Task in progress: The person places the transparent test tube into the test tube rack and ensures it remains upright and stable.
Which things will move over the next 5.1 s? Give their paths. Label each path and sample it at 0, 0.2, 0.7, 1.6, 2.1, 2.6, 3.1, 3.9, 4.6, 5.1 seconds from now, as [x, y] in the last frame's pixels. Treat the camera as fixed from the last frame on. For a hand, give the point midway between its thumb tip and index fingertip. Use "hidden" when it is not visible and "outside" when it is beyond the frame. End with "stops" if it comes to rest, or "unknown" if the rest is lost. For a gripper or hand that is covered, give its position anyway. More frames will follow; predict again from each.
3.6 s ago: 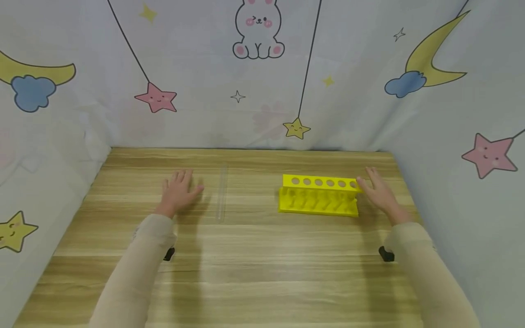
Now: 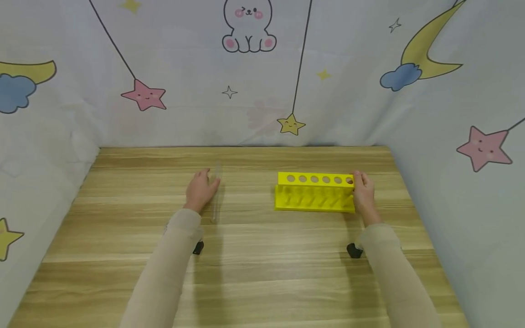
transparent test tube: [217, 192] [217, 192] [217, 192] [217, 192] [217, 190] [216, 185] [215, 178] [214, 169] [213, 161] [215, 158]
left hand: [211, 174] [211, 174] [213, 176] [216, 178] [216, 175] [216, 171] [214, 167] [212, 159] [214, 153] [215, 151]

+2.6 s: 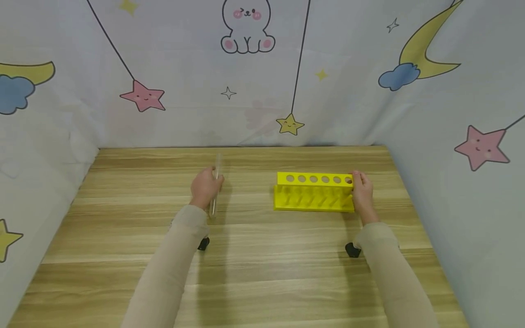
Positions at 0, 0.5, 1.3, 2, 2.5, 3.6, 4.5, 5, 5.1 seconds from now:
transparent test tube: [216, 186] [215, 179] [213, 169] [213, 162] [214, 158] [225, 155] [238, 153] [248, 151] [250, 151]
left hand: [216, 172] [213, 167] [211, 159] [213, 153] [214, 151] [224, 147] [238, 147] [246, 145] [249, 145]

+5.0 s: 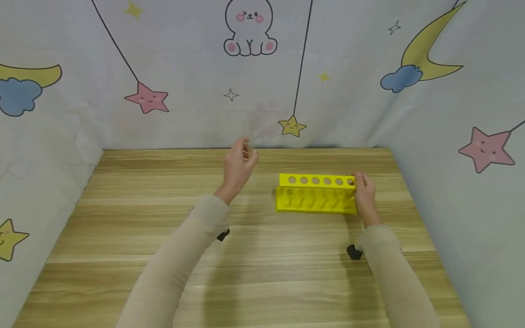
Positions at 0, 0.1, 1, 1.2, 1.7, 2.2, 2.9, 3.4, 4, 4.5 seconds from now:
transparent test tube: [250, 152] [252, 152] [270, 148] [272, 147] [279, 146] [287, 146] [294, 147] [295, 148] [295, 153] [295, 158]
left hand: [249, 146] [251, 146] [266, 140] [269, 140] [275, 138] [284, 138] [291, 142] [293, 144] [293, 148] [293, 154]

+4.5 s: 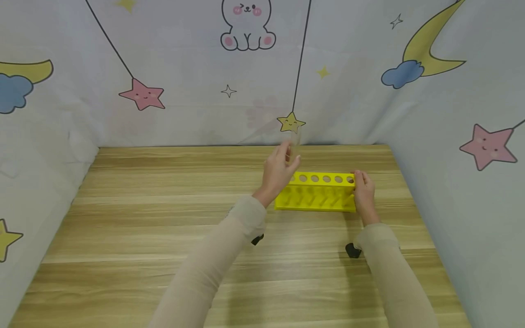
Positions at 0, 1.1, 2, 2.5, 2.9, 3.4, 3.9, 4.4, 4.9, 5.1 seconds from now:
transparent test tube: [294, 156] [294, 163] [293, 169] [293, 171] [293, 172] [292, 173] [292, 174] stops
left hand: [292, 151] [292, 158] [292, 162] stops

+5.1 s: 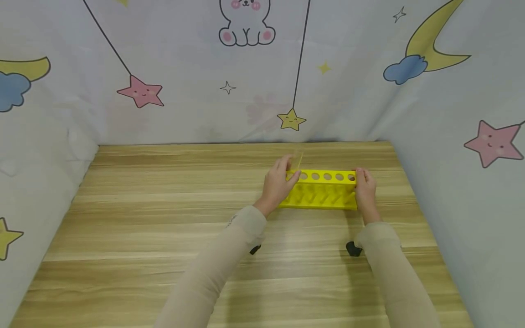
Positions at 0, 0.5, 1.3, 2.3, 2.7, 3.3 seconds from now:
left hand: [292, 164] [289, 168] [278, 173] [252, 176] [244, 178] [230, 180]

